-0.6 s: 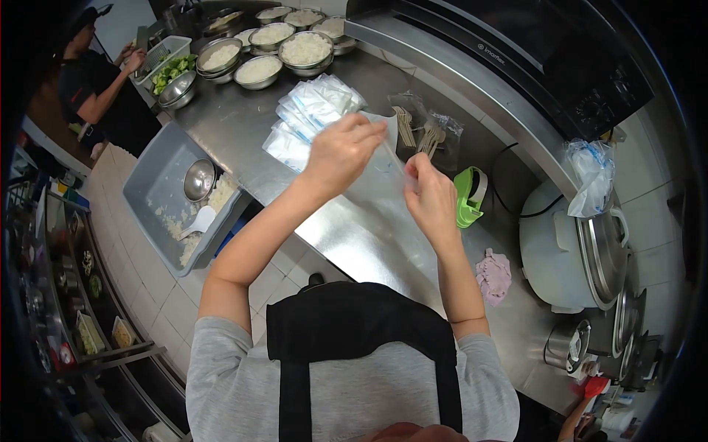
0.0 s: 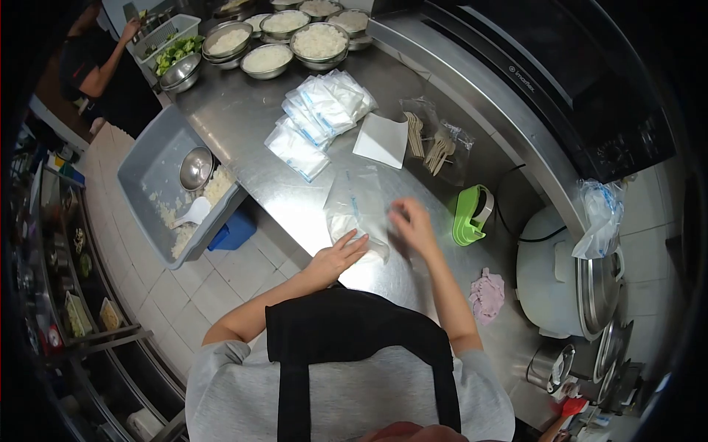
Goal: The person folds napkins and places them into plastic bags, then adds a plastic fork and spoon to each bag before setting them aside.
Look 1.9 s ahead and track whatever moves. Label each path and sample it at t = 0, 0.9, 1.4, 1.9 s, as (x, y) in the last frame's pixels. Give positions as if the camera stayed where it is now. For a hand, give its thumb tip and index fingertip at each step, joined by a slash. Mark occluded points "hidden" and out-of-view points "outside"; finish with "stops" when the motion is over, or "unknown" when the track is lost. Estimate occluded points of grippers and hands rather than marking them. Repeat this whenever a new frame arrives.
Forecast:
white paper napkin: (381, 140) (374, 138) (361, 229) (364, 246)
left hand: (339, 256)/(364, 245) (352, 205)/(363, 199) (344, 213)/(363, 218) (338, 226)/(362, 230)
right hand: (391, 214)/(395, 203) (383, 153)/(383, 147) (382, 236)/(382, 234) (384, 231)/(386, 227)

